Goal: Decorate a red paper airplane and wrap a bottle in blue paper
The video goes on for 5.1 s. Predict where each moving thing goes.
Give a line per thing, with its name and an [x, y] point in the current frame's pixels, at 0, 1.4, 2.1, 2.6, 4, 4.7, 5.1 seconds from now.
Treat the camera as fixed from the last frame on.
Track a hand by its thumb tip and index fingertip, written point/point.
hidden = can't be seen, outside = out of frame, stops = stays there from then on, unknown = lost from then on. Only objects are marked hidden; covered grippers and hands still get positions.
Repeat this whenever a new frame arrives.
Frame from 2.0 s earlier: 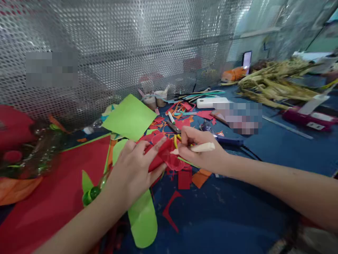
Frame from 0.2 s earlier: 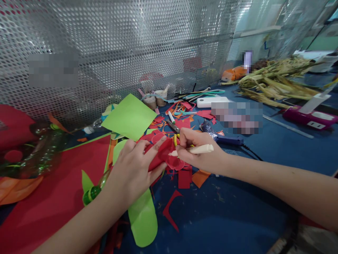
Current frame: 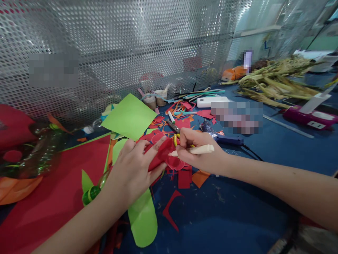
cream-white marker pen: [194, 150] [193, 153] [194, 151] [194, 151] [199, 143] [194, 144] [194, 144]
right hand: [177, 151]/[187, 149] [178, 154]/[187, 151] [179, 153]/[188, 151] [179, 152]/[188, 150] [181, 137]/[188, 141] [174, 144]/[187, 144] [175, 144]/[187, 144]

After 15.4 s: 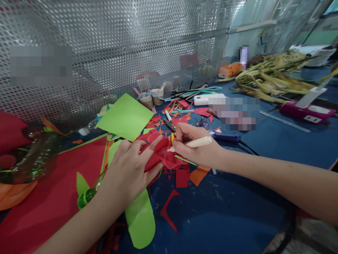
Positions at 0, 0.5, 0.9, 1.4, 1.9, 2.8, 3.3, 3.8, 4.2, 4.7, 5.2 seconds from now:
right hand: [174, 145]/[184, 145] [174, 147]/[183, 145] [174, 144]/[184, 144] [174, 144]/[183, 144] [172, 144]/[183, 144] [173, 150]/[183, 148] [172, 149]/[181, 147] [168, 149]/[179, 148] [169, 149]/[179, 147] [170, 146]/[181, 145] [172, 147]/[182, 146]

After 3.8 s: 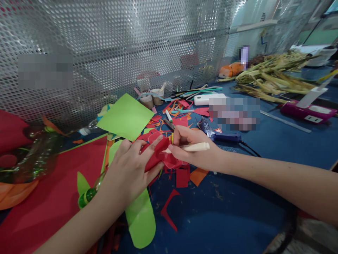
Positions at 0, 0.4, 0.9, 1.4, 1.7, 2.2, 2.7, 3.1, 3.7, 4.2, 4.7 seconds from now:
red paper bottle airplane with green wings: [152, 162] [152, 161] [152, 161] [152, 161] [151, 160] [150, 160] [150, 160] [150, 160] [150, 158] [130, 174] [128, 174]
cream-white marker pen: [189, 148] [189, 147] [190, 145] [191, 145] [196, 136] [192, 141] [191, 142] [191, 143] [199, 138] [198, 127] [189, 139]
left hand: [160, 160]/[159, 139] [160, 160]/[159, 140] [160, 160]/[160, 140] [160, 160]/[160, 143] [158, 158]/[157, 147] [159, 157]/[155, 149] [160, 158]/[154, 149] [160, 158]/[154, 150] [166, 163]/[155, 126] [129, 142]/[126, 125] [100, 169]/[101, 167]
right hand: [169, 149]/[179, 147] [169, 149]/[179, 147] [170, 146]/[181, 145] [173, 147]/[182, 146] [177, 131]/[186, 140] [171, 139]/[184, 143] [172, 140]/[183, 144] [172, 141]/[182, 145] [177, 129]/[192, 140] [180, 114]/[188, 128] [168, 132]/[175, 138]

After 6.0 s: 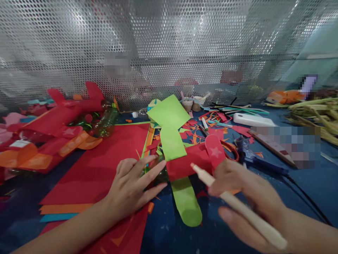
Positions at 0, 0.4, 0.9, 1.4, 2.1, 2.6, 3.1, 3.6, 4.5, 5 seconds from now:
cream-white marker pen: [232, 201] [208, 208] [204, 200] [201, 199] [198, 202] [207, 199] [201, 193] [225, 202] [210, 189] [217, 193]
left hand: [158, 178]/[164, 163] [158, 181]/[169, 171] [159, 178]/[168, 167] stops
right hand: [217, 199]/[214, 200] [202, 200]/[197, 213] [198, 189]/[194, 207] [195, 190]/[192, 205] [192, 193]/[188, 208] [203, 189]/[197, 202] [196, 185]/[194, 198] [214, 190]/[212, 199] [204, 180]/[204, 191] [208, 180]/[209, 194]

